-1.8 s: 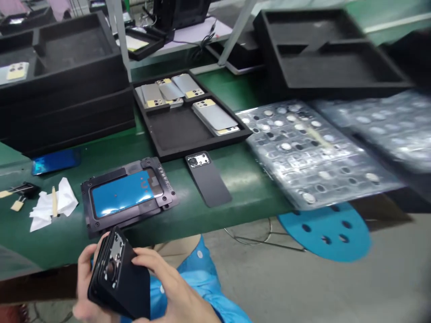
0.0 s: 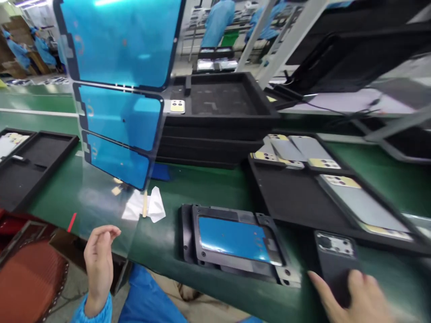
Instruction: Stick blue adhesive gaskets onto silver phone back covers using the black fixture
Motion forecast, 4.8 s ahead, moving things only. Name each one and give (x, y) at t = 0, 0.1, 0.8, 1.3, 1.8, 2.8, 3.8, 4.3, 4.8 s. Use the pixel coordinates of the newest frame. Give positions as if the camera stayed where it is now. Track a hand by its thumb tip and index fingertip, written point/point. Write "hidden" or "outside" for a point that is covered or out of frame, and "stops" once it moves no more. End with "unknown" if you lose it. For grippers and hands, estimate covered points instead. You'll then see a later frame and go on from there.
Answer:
silver phone back cover: (338, 267) (335, 266) (329, 268) (231, 263) (250, 246) (251, 236) (248, 234) stops
left hand: (108, 230)/(111, 231) (117, 226)/(118, 228) (180, 255)/(171, 235) (217, 255)/(184, 216) (240, 238)/(202, 199) (217, 224)/(182, 192) (207, 218)/(186, 196) (214, 225)/(189, 198) (213, 225)/(189, 199)
right hand: (308, 272)/(336, 255) (314, 275)/(337, 260) (354, 281)/(343, 285) (268, 285)/(257, 269) (280, 271)/(270, 241) (273, 258)/(268, 219) (271, 255)/(265, 220) (270, 256)/(262, 222) (267, 255)/(259, 220)

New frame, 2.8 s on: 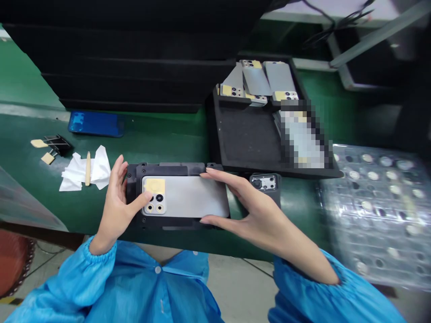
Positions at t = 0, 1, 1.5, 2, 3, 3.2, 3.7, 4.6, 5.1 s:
silver phone back cover: (185, 196) (183, 194) (183, 195) (182, 195) (181, 195) (181, 195) (180, 193) (178, 192) (177, 190)
left hand: (152, 190)/(121, 157) (143, 185)/(125, 161) (150, 192)/(130, 163) (149, 192)/(129, 164) (147, 191)/(131, 163) (147, 190)/(130, 164) (147, 187)/(129, 161) (146, 186)/(128, 161) (146, 183)/(127, 159)
right hand: (202, 212)/(203, 175) (201, 211)/(202, 176) (200, 211)/(199, 178) (199, 209)/(196, 176) (196, 208)/(193, 178) (197, 209)/(192, 177) (204, 214)/(200, 184) (142, 224)/(155, 195) (197, 187)/(194, 171)

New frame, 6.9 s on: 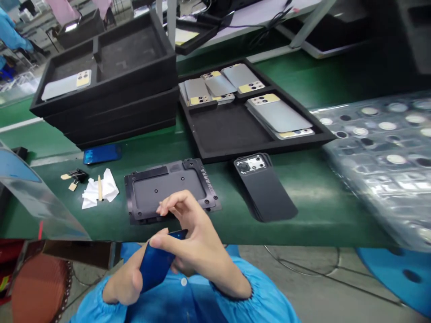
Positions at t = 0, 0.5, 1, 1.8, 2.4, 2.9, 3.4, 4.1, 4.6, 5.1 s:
silver phone back cover: (159, 258) (105, 249) (130, 230) (127, 213) (125, 209) (127, 215) (171, 218) (144, 142) (151, 158) (152, 151)
blue adhesive gasket: (159, 258) (113, 249) (135, 231) (131, 214) (130, 212) (133, 217) (179, 218) (154, 140) (159, 156) (158, 154)
clear sheet of blue gaskets: (30, 190) (30, 190) (30, 190) (30, 190) (30, 190) (30, 190) (30, 190) (30, 190) (30, 190) outside
left hand: (135, 280)/(175, 252) (74, 241)/(122, 223) (118, 221)/(122, 239) (115, 202)/(115, 220) (117, 198)/(112, 219) (114, 214)/(113, 241) (140, 252)/(143, 265) (113, 245)/(123, 247) (32, 220)/(36, 214) (4, 217)/(16, 218)
right hand: (144, 233)/(166, 214) (169, 228)/(171, 224) (147, 237)/(162, 258) (145, 248)/(144, 267) (144, 241)/(142, 262) (149, 242)/(155, 266) (165, 247)/(185, 226) (152, 162)/(148, 128) (150, 155)/(146, 144) (34, 246)/(10, 242)

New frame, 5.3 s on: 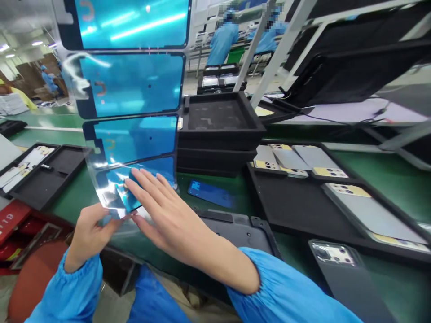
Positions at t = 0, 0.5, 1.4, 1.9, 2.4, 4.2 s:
clear sheet of blue gaskets: (131, 108) (127, 116) (163, 193) stops
blue adhesive gasket: (138, 184) (185, 194) (242, 232) (231, 233) (232, 233) (238, 229)
silver phone back cover: (347, 280) (347, 280) (347, 280) (347, 280) (365, 287) (252, 321)
left hand: (126, 212)/(127, 214) (123, 214)/(109, 179) (217, 256)/(220, 231) (213, 252)/(213, 230) (222, 249)/(225, 230) unknown
right hand: (136, 213)/(124, 184) (188, 196)/(175, 198) (258, 241)/(288, 220) (340, 271)/(350, 263) (335, 289)/(384, 294) outside/(245, 302)

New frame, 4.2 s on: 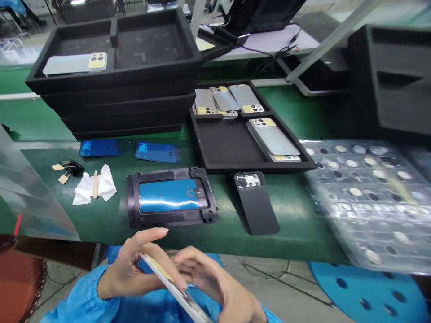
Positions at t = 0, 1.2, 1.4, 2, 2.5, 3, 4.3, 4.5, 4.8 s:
silver phone back cover: (176, 289) (176, 197) stops
right hand: outside/(175, 266) (194, 209)/(189, 176) (194, 208)/(188, 176) (193, 207)/(185, 176) (193, 207)/(184, 177) (192, 208)/(185, 177) (191, 212)/(178, 188) (203, 210)/(193, 191) (195, 198)/(193, 182)

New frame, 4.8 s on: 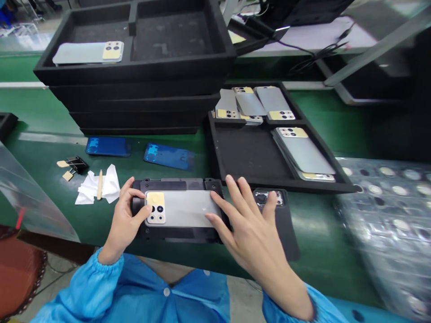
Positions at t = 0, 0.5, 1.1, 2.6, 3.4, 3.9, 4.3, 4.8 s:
silver phone back cover: (184, 207) (182, 208) (183, 208) (182, 208) (180, 207) (176, 208) (175, 209) (170, 253)
left hand: (151, 205)/(141, 201) (150, 205)/(141, 201) (149, 205)/(141, 198) (148, 205)/(143, 197) (149, 205)/(142, 196) (142, 222)/(136, 212) (139, 226)/(134, 218) (142, 313)/(136, 243)
right hand: (208, 212)/(205, 193) (183, 258)/(192, 213) (154, 214)/(162, 194) (189, 246)/(195, 219) (165, 211)/(166, 194) (186, 204)/(185, 192) (185, 190)/(186, 196) (211, 293)/(200, 300)

